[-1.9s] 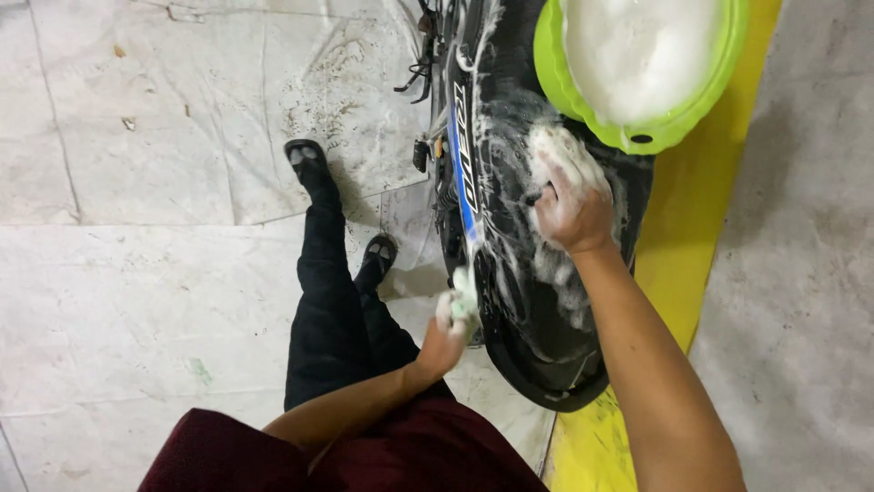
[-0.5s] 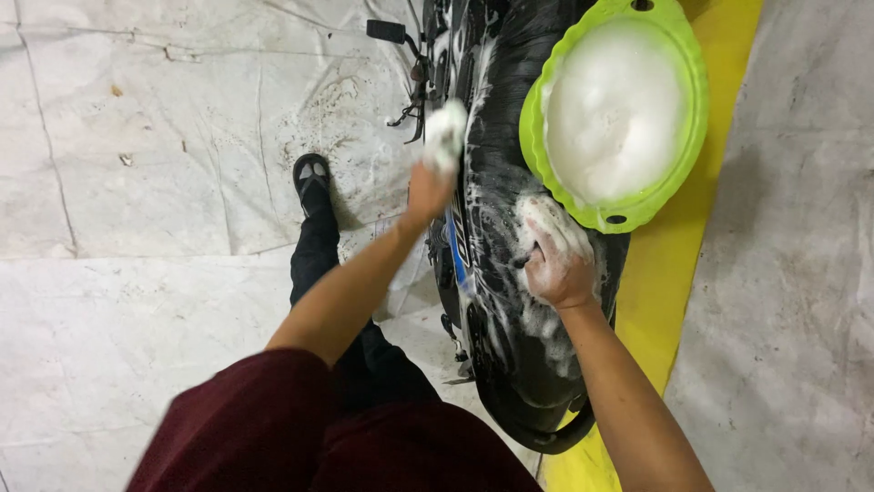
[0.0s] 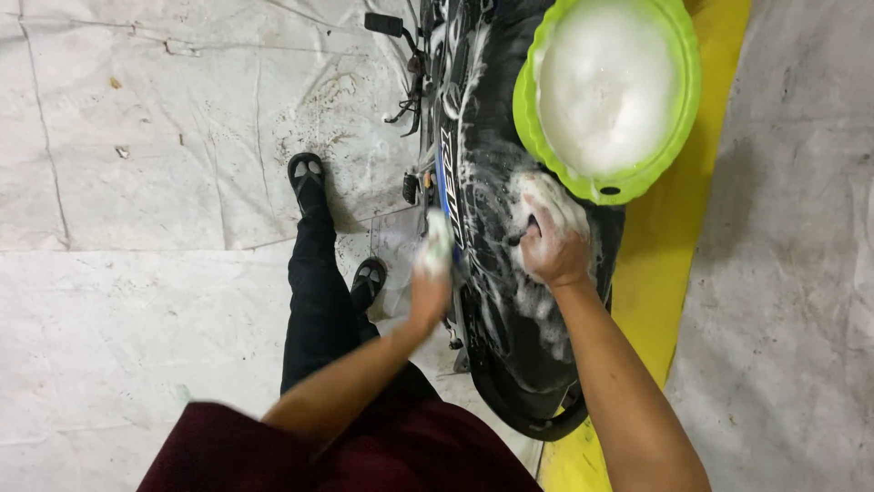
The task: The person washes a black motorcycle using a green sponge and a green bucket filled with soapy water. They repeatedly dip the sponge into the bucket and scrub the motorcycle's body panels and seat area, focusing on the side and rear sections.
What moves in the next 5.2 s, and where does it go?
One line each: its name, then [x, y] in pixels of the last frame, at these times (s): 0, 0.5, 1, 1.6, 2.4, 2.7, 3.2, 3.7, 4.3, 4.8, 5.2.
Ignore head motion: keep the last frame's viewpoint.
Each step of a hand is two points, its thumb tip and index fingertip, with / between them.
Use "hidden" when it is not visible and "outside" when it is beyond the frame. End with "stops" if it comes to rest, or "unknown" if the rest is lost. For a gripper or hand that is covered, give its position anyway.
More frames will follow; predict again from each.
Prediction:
pale green sponge: [437, 241] [443, 180] [470, 194] [453, 180] [460, 244] [456, 192] [617, 189] [549, 168] [573, 166] [598, 165] [615, 172]
left hand: [440, 245]/[440, 235] [432, 179]/[434, 175] [432, 186]/[424, 186] [449, 187]/[441, 173] [450, 246]/[444, 236] [445, 191]/[433, 172] [574, 215]/[584, 159] [537, 188]/[522, 164] [508, 161]/[497, 158] [579, 163]/[584, 154] [625, 168]/[617, 143]
right hand: [536, 226]/[529, 191] [534, 228]/[531, 196] [539, 221]/[546, 217] [541, 218]/[548, 213] [547, 216]/[555, 213] [545, 225]/[540, 225] [597, 219]/[615, 206] [536, 202]/[549, 180] [535, 199]/[548, 183] [579, 192]/[606, 153] [616, 179]/[630, 157]

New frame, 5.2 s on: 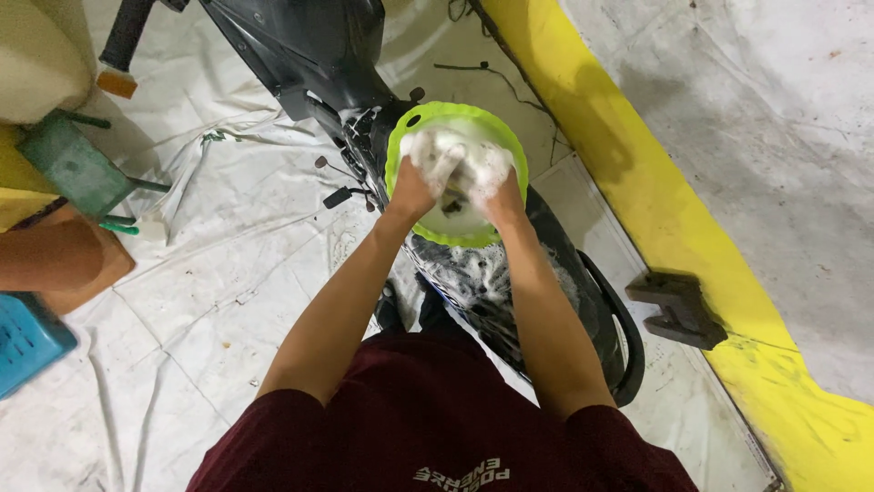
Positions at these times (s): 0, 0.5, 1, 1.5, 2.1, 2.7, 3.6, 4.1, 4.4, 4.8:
pale green sponge: [456, 157] [459, 150] [461, 153] [462, 157] [451, 156] [351, 203] [409, 201] [453, 283] [416, 238] [436, 277]
left hand: [458, 151]/[448, 139] [454, 153]/[443, 126] [453, 151]/[454, 139] [456, 162]/[459, 153] [418, 134]/[416, 124] [318, 188]/[342, 175] [425, 207]/[428, 205] [455, 291]/[459, 274] [418, 244]/[422, 239] [445, 290]/[428, 267]
right hand: [456, 162]/[452, 143] [455, 167]/[453, 137] [457, 158]/[462, 139] [458, 169]/[457, 150] [482, 155]/[488, 144] [400, 247]/[401, 214] [426, 244]/[423, 205] [420, 245]/[416, 207] [426, 247]/[418, 211] [422, 248]/[415, 217]

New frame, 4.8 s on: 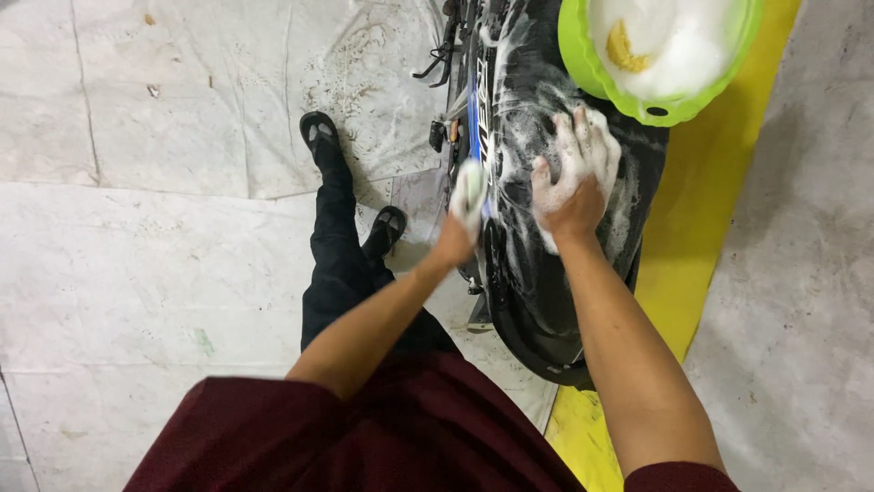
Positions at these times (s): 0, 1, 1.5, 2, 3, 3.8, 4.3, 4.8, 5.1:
pale green sponge: [471, 190] [466, 266] [462, 151] [460, 219] [466, 115] [473, 223] [474, 180] [446, 258] [430, 196]
left hand: [468, 209]/[471, 173] [475, 258]/[479, 248] [467, 161]/[458, 140] [470, 215]/[461, 200] [468, 109]/[459, 96] [476, 228]/[477, 210] [473, 190]/[468, 166] [444, 242]/[453, 232] [425, 196]/[426, 182]
right hand: [537, 154]/[561, 114] [558, 158]/[570, 118] [561, 157]/[572, 117] [561, 151]/[574, 110] [565, 148]/[576, 108] [567, 156]/[577, 116] [565, 166]/[574, 126] stops

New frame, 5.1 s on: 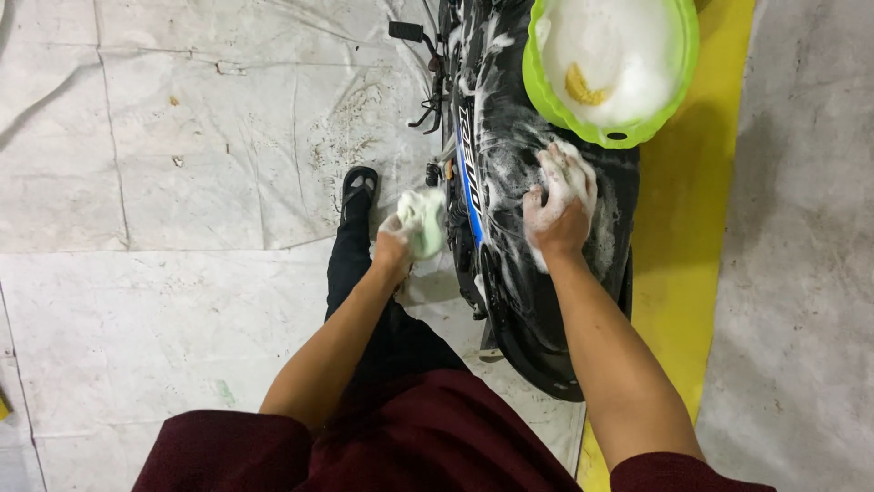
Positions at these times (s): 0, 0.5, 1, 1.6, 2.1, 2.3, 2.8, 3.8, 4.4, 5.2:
pale green sponge: [422, 223] [466, 194] [475, 193] [459, 129] [467, 172] [466, 172] [459, 112] [622, 172] [574, 99] [600, 101]
left hand: [417, 222]/[417, 210] [471, 197]/[458, 185] [475, 199]/[473, 183] [455, 136]/[449, 118] [472, 156]/[460, 155] [476, 159]/[460, 151] [441, 92]/[456, 100] [581, 174]/[605, 146] [533, 112]/[531, 101] [572, 89]/[572, 70]
right hand: [539, 187]/[542, 152] [542, 186]/[546, 151] [552, 174]/[556, 135] [551, 165]/[555, 130] [552, 157]/[557, 123] [549, 162]/[557, 126] [550, 183]/[561, 143] [645, 186]/[686, 152] [566, 139]/[578, 99] [617, 122]/[607, 126]

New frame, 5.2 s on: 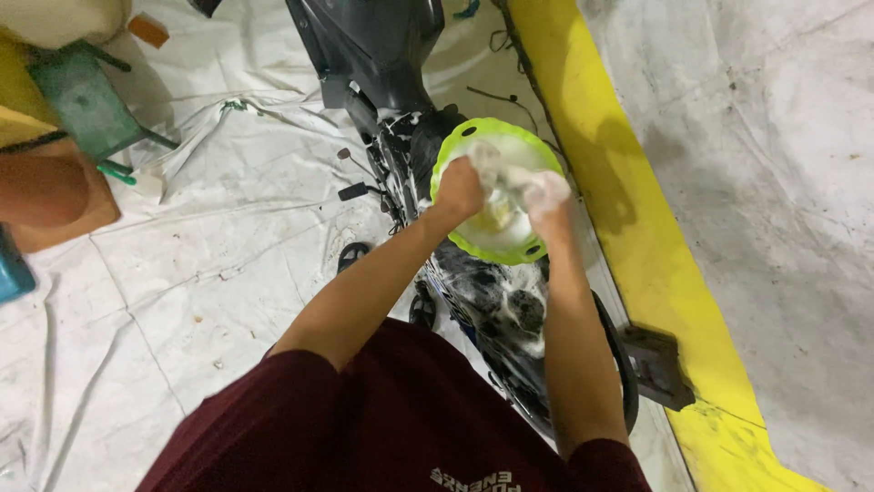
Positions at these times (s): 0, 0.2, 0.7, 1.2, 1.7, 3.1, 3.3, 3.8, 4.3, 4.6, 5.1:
pale green sponge: [508, 178] [513, 168] [517, 166] [514, 164] [513, 174] [520, 211] [537, 201] [542, 194] [521, 190] [533, 230] [498, 240]
left hand: [483, 181]/[476, 168] [497, 162]/[499, 165] [510, 167]/[490, 169] [503, 169]/[488, 159] [512, 177]/[494, 147] [518, 191]/[515, 188] [518, 204]/[515, 190] [484, 167]/[486, 164] [500, 163]/[528, 161] [535, 227]/[547, 207] [488, 253]/[496, 231]
right hand: [529, 185]/[525, 188] [536, 168]/[530, 162] [529, 162]/[537, 151] [524, 165]/[545, 147] [530, 184]/[542, 163] [540, 188]/[542, 176] [563, 185]/[570, 172] [575, 192]/[573, 181] [559, 226]/[559, 207] [549, 226]/[561, 190] [517, 237]/[510, 200]

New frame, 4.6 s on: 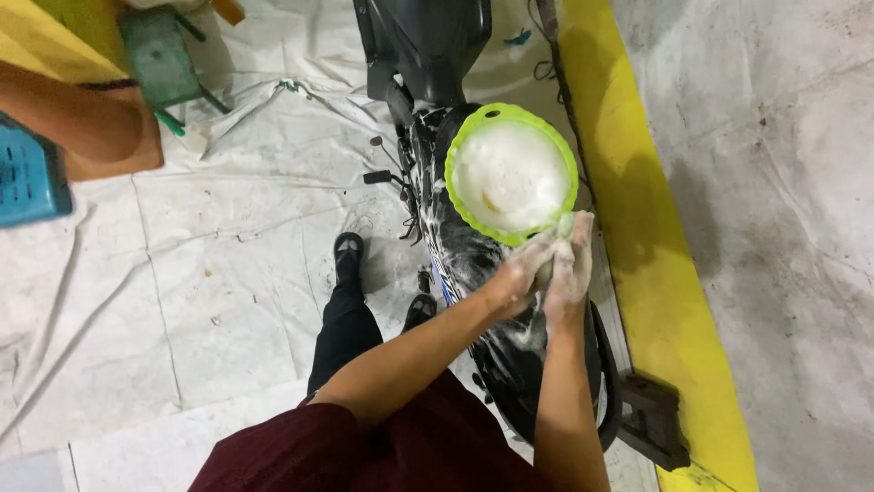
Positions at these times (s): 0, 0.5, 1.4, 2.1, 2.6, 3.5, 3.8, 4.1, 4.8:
pale green sponge: [553, 246] [517, 250] [393, 274] [448, 297] [439, 277] [454, 314] [462, 339] [461, 345] [437, 275]
left hand: [556, 242]/[569, 227] [507, 259]/[516, 242] [388, 269]/[391, 265] [452, 301]/[446, 289] [441, 283]/[437, 271] [453, 315]/[449, 301] [462, 337]/[463, 328] [460, 340]/[460, 332] [444, 288]/[433, 273]
right hand: [570, 244]/[585, 213] [537, 249]/[534, 214] [505, 294]/[514, 264] [485, 257]/[497, 225] [487, 258]/[498, 232] [478, 274]/[476, 240] [481, 277]/[478, 249] stops

